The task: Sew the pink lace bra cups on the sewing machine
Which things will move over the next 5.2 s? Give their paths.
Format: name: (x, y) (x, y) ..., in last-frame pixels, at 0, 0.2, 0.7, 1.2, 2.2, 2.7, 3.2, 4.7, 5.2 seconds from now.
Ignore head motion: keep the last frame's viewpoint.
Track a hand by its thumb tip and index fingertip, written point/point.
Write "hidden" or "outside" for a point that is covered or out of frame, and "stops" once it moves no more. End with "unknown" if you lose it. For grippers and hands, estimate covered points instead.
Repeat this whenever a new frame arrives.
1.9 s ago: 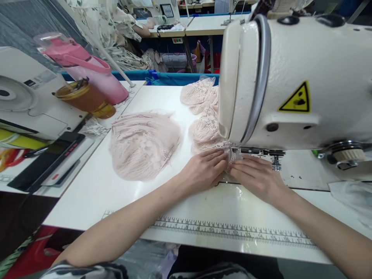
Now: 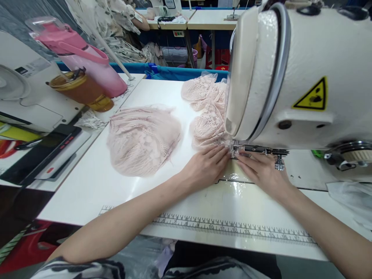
pink lace bra cup: (144, 142) (144, 142) (144, 142) (144, 142) (143, 138) (146, 142) (124, 194) (220, 186) (220, 186)
left hand: (226, 165)/(232, 155) (227, 165)/(233, 153) (226, 164)/(231, 152) (226, 165)/(231, 150) (155, 158)/(154, 160) (119, 142)/(124, 147) (134, 158)/(137, 160) (227, 169)/(236, 156) (227, 169)/(236, 156)

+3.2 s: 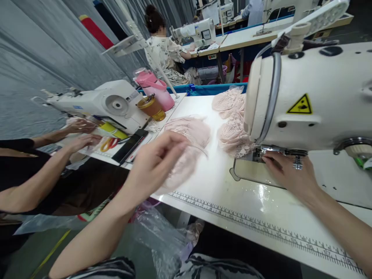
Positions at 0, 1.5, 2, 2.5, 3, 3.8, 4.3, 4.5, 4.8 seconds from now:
pink lace bra cup: (234, 136) (234, 136) (234, 136) (234, 136) (240, 132) (236, 127) stops
pink lace bra cup: (180, 164) (240, 179) (240, 180) (239, 182) (233, 178) (237, 172) (245, 166) stops
pink lace bra cup: (228, 102) (228, 102) (228, 102) (228, 102) (223, 101) (236, 107) stops
left hand: (186, 145)/(186, 147) (248, 168)/(257, 158) (248, 167)/(258, 157) (251, 170)/(258, 163) (243, 119)/(244, 122) (229, 209)/(230, 204) (231, 183)/(235, 184) (236, 175)/(235, 173) (246, 179)/(241, 185)
right hand: (268, 159)/(266, 157) (270, 163)/(257, 158) (268, 162)/(258, 157) (272, 165)/(262, 162) (269, 166)/(259, 165) (272, 173)/(260, 175) (257, 191)/(256, 177) (263, 179)/(257, 176) (268, 177)/(258, 179)

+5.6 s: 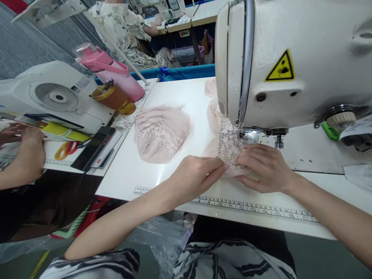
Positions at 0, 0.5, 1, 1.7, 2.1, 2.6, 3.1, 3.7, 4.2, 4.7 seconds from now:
pink lace bra cup: (226, 151) (225, 148) (225, 146) (225, 143) (224, 140) (224, 140) (227, 140) (223, 139) (220, 139) (219, 138)
left hand: (225, 167)/(214, 180) (235, 165)/(232, 170) (232, 160)/(232, 164) (233, 166)/(241, 147) (234, 165)/(240, 147) (235, 165)/(240, 146) (242, 165)/(243, 145) (233, 161)/(243, 152) (224, 157)/(236, 146) (229, 157)/(236, 143)
right hand: (240, 173)/(239, 167) (241, 179)/(251, 177) (247, 166)/(241, 165) (249, 164)/(239, 162) (245, 163)/(238, 162) (246, 158)/(242, 159) (250, 152)/(243, 151) (248, 154)/(245, 157) (244, 160)/(236, 160) (246, 154)/(238, 156)

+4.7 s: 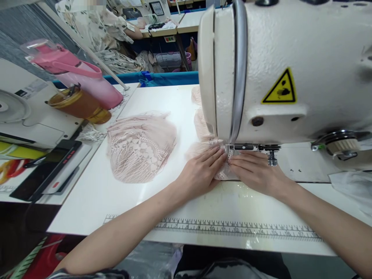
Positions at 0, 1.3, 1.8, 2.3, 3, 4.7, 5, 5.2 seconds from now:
left hand: (221, 172)/(227, 156) (226, 170)/(234, 159) (219, 165)/(224, 161) (221, 167)/(231, 154) (219, 169)/(226, 155) (228, 169)/(231, 155) (225, 170)/(230, 163) (223, 169)/(228, 164)

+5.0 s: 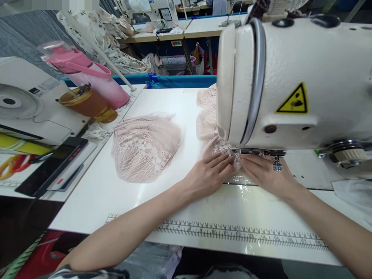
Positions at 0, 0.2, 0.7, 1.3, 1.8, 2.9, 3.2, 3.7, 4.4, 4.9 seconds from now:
left hand: (229, 173)/(233, 167) (227, 172)/(232, 167) (224, 166)/(229, 163) (228, 171)/(230, 165) (228, 172)/(234, 164) (223, 171)/(234, 159) (225, 173)/(234, 158) (229, 174)/(236, 160) (226, 173)/(237, 164) (221, 169)/(231, 161)

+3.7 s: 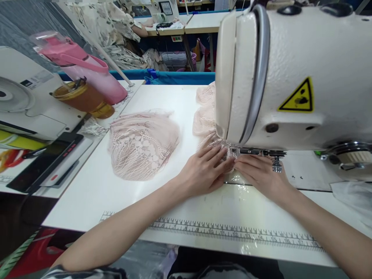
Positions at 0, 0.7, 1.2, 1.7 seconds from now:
left hand: (227, 173)/(234, 160) (224, 172)/(236, 163) (220, 168)/(230, 161) (222, 168)/(229, 158)
right hand: (242, 166)/(235, 168) (240, 168)/(237, 165) (236, 172)/(231, 165) (237, 171)/(232, 160)

